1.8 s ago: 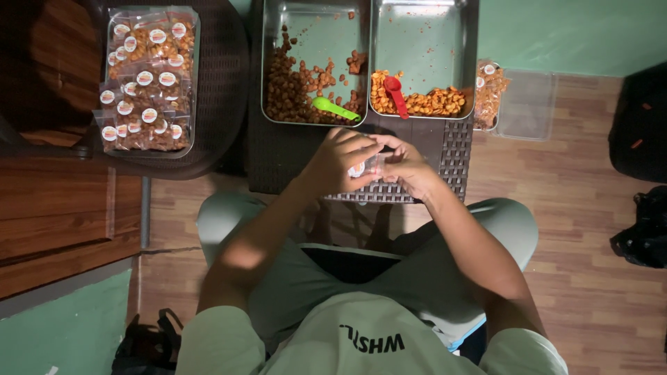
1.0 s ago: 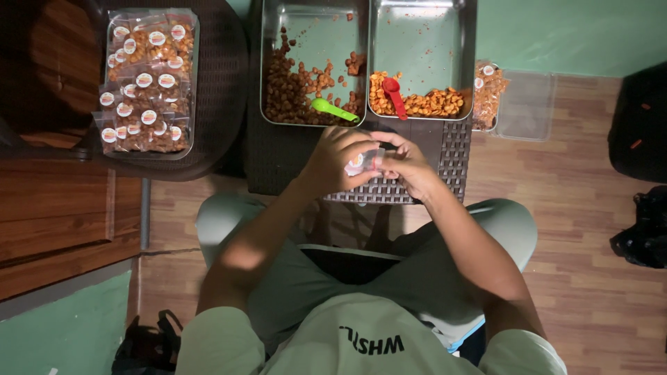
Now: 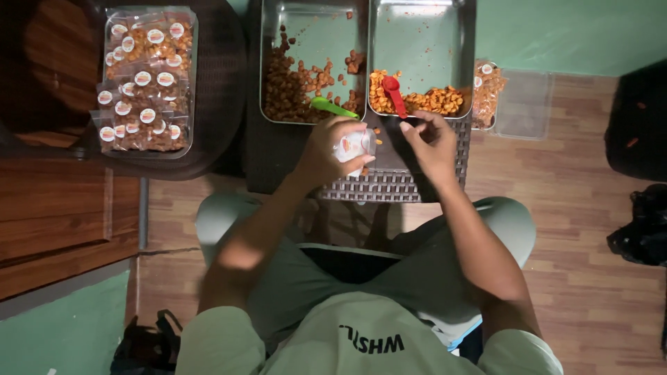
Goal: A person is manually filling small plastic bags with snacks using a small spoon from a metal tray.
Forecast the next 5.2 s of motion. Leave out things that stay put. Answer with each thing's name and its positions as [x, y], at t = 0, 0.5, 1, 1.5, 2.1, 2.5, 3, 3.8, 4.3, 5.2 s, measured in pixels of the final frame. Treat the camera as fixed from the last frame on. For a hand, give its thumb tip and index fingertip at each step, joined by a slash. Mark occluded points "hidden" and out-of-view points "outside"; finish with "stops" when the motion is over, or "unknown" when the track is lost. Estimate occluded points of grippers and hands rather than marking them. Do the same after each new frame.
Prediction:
small clear plastic bag with round sticker: [354, 145] [346, 135] [347, 135] [343, 120] [341, 107] [343, 99] [352, 92] [360, 96] [363, 99] [381, 122]
red plastic measuring spoon: [394, 95] [394, 96] [420, 89] [468, 71] [441, 82] [419, 88] [420, 82] [408, 83] [400, 86] [407, 101]
left hand: [372, 157]/[364, 127] [363, 147]/[353, 114] [364, 150]/[355, 116] [361, 135]/[350, 99] [358, 118]/[346, 87] [363, 109]/[348, 75] [371, 104]/[363, 69] [378, 105]/[371, 74] [383, 108]/[380, 77] [396, 136]/[399, 115]
right hand: [402, 125]/[414, 113] [396, 115]/[402, 113] [436, 96]/[438, 97] [486, 60]/[485, 55] [463, 70]/[466, 63] [437, 78]/[437, 73] [446, 72]/[445, 72] [431, 77]/[431, 72] [425, 76]/[426, 70] [420, 91]/[414, 90]

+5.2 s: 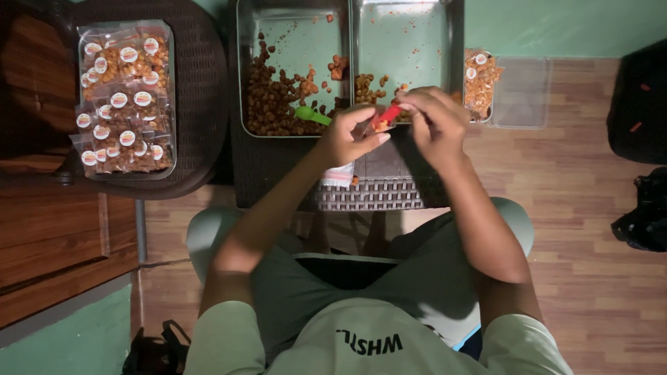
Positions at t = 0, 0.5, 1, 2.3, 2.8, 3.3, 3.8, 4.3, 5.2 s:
small clear plastic bag with round sticker: [368, 129] [368, 141] [367, 143] [362, 142] [357, 143] [350, 131] [338, 114] [339, 118] [337, 100]
red plastic measuring spoon: [389, 115] [395, 117] [387, 126] [390, 125] [397, 124] [446, 71] [458, 73] [449, 84] [406, 96]
left hand: [385, 143]/[386, 121] [377, 137]/[400, 133] [368, 141]/[392, 141] [359, 139]/[387, 138] [351, 124]/[390, 137] [340, 110]/[383, 110] [331, 106]/[359, 89] [332, 127]/[361, 100] [344, 116]/[346, 78]
right hand: [403, 100]/[396, 100] [415, 99]/[411, 96] [402, 111]/[397, 110] [429, 124]/[429, 119] [444, 126]/[447, 120] [496, 62]/[497, 53] [487, 58]/[489, 49] [476, 66]/[472, 61] [426, 83]/[426, 85]

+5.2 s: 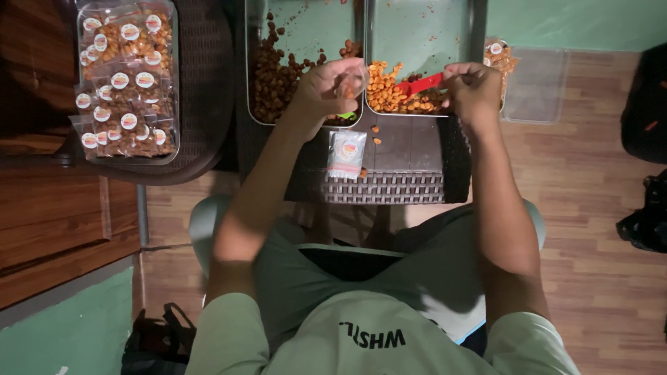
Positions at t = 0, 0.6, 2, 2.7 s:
small clear plastic bag with round sticker: [350, 86] [357, 88] [362, 83] [339, 72]
red plastic measuring spoon: [421, 84] [423, 71] [440, 60] [421, 70]
left hand: [357, 103]/[361, 63] [374, 103]/[369, 67] [375, 98]/[368, 66] [353, 80]/[348, 50]
right hand: [443, 71]/[443, 73] [458, 63]/[455, 56] [487, 60]/[496, 47] [449, 62]/[448, 55]

